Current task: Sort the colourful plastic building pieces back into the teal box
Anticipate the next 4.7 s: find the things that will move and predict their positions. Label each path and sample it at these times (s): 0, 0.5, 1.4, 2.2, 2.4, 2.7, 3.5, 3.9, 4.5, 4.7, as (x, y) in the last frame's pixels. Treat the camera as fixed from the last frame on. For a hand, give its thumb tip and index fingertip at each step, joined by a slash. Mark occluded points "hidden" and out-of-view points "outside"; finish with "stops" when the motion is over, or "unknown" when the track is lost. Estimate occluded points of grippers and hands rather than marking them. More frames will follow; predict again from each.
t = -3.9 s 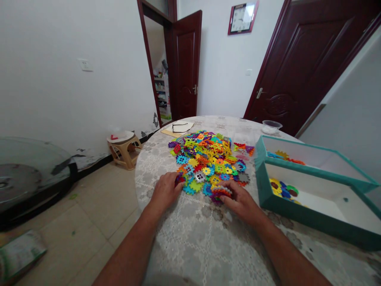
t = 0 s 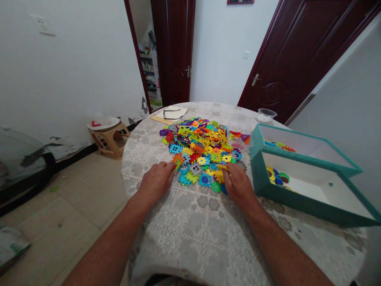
stack of yellow and green gears: (222, 168) (208, 181) (209, 194) (203, 190) (206, 186) (220, 173) (209, 182) (210, 183) (215, 172) (221, 169)
large light blue gear: hidden hidden (187, 181) (193, 184) (194, 182) (196, 176) hidden hidden hidden hidden
left hand: (173, 172)/(175, 168) (187, 176)/(188, 163) (181, 188)/(187, 178) (188, 184)/(192, 184) (191, 181)/(195, 180) (189, 167)/(189, 175) (185, 172)/(186, 171) (181, 174)/(181, 167) (208, 168)/(212, 170) (196, 161)/(197, 164)
right hand: (224, 170)/(221, 169) (209, 184)/(203, 175) (212, 198)/(209, 199) (210, 196)/(202, 192) (210, 192)/(203, 188) (221, 173)/(221, 171) (207, 189)/(206, 178) (209, 191)/(208, 179) (214, 179)/(212, 166) (220, 176)/(219, 165)

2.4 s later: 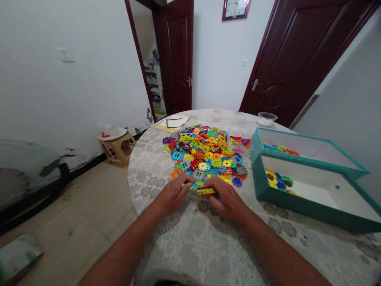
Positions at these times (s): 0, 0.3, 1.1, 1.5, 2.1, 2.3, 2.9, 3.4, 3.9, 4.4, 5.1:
stack of yellow and green gears: (206, 191) (219, 178) (209, 186) (210, 187) (215, 177) (220, 173) (281, 145) hidden hidden hidden hidden
left hand: (191, 186)/(195, 185) (189, 172)/(190, 180) (186, 177)/(187, 176) (183, 180)/(183, 173) (207, 173)/(211, 175) (196, 166)/(198, 169) (195, 172)/(196, 171) (198, 176)/(199, 173) (199, 182)/(201, 176) stops
right hand: (210, 197)/(203, 192) (220, 177)/(220, 176) (207, 193)/(206, 183) (209, 195)/(208, 183) (213, 184)/(212, 171) (218, 180)/(218, 170) (286, 148)/(283, 142) (250, 161)/(245, 156) (222, 187)/(218, 178) (228, 187)/(222, 177) (235, 172)/(231, 172)

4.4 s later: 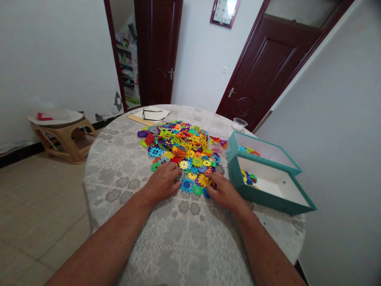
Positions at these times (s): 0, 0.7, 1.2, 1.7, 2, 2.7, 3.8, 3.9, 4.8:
large yellow gear: (204, 181) (204, 179) (204, 179) (204, 179) (205, 177) (187, 190) (185, 188) (185, 188) (192, 181)
left hand: (180, 182)/(182, 177) (180, 180)/(182, 177) (180, 181)/(184, 175) (179, 181)/(189, 168) (178, 177)/(187, 165) (176, 166)/(175, 165) (176, 168)/(175, 167) (176, 168)/(175, 167) (189, 184)/(192, 169)
right hand: (208, 187)/(203, 177) (218, 172)/(214, 172) (253, 167)/(250, 163) (204, 185)/(204, 180) (209, 181)/(206, 180) (194, 185)/(189, 180) (184, 195)/(187, 184) (185, 195)/(187, 183) (198, 183)/(196, 171)

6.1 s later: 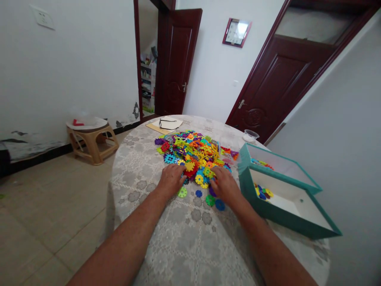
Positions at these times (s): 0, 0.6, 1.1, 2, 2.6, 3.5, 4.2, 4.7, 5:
bunch of lime green and red gears: hidden hidden (197, 184) (208, 178) (210, 179) (194, 189) (263, 161) hidden hidden
left hand: (184, 177)/(186, 171) (192, 184)/(190, 175) (190, 182)/(190, 176) (189, 170)/(188, 172) (192, 174)/(190, 178) (193, 171)/(199, 170) (186, 182)/(186, 173) (189, 176)/(186, 173) (187, 173)/(184, 173)
right hand: (213, 179)/(210, 170) (215, 178)/(214, 183) (200, 185)/(194, 181) (210, 176)/(206, 178) (209, 178)/(207, 176) (192, 194)/(190, 183) (268, 161)/(268, 155) (207, 183)/(202, 178) (196, 178)/(192, 167)

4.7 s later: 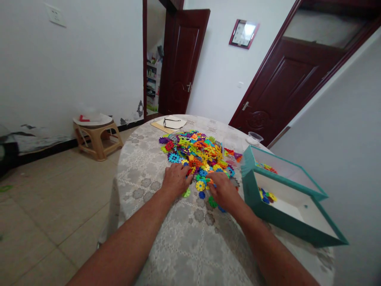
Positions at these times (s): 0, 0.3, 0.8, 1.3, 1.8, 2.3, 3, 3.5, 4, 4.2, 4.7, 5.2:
stack of purple, red and yellow gears: hidden hidden (197, 171) (197, 178) (201, 183) (220, 185) (186, 187) (182, 188) (205, 186) (206, 186) (270, 159) hidden
bunch of red and orange gears: hidden hidden hidden hidden (178, 168) (179, 169) (167, 155) (167, 154) (195, 182) hidden hidden hidden
left hand: (193, 176)/(190, 173) (191, 172)/(188, 173) (193, 170)/(196, 168) (199, 185)/(201, 169) (198, 190)/(205, 174) (179, 173)/(178, 168) (160, 152)/(166, 154) (163, 151)/(168, 157) (200, 175)/(196, 186) (205, 191)/(205, 179) (197, 172)/(194, 173) (196, 183)/(199, 179)
right hand: (211, 184)/(206, 178) (199, 178)/(196, 167) (205, 172)/(200, 172) (202, 183)/(201, 184) (204, 187)/(202, 186) (217, 183)/(216, 180) (187, 188)/(184, 181) (185, 188)/(186, 186) (207, 187)/(203, 179) (209, 192)/(206, 188) (263, 158)/(266, 158) (265, 161)/(264, 157)

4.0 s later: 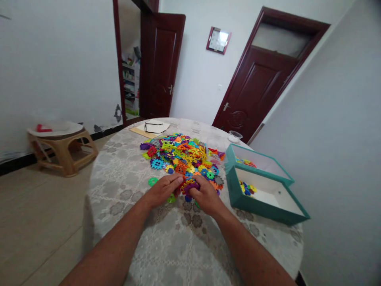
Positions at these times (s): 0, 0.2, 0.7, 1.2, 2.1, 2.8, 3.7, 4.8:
stack of purple, red and yellow gears: (190, 189) (191, 189) (248, 155) hidden hidden hidden hidden hidden
handful of small green and yellow gears: hidden hidden hidden hidden (188, 187) (209, 177) hidden hidden
left hand: (184, 179)/(181, 191) (189, 195)/(190, 182) (181, 177)/(179, 178) (181, 187)/(184, 183) (184, 195)/(187, 189) (175, 182)/(176, 180) (172, 187)/(171, 182) (187, 189)/(188, 182)
right hand: (192, 190)/(188, 182) (194, 195)/(192, 191) (242, 156)/(244, 155) (244, 158)/(243, 155) (188, 195)/(188, 182) (211, 180)/(209, 177) (219, 195)/(216, 195) (204, 189)/(203, 179)

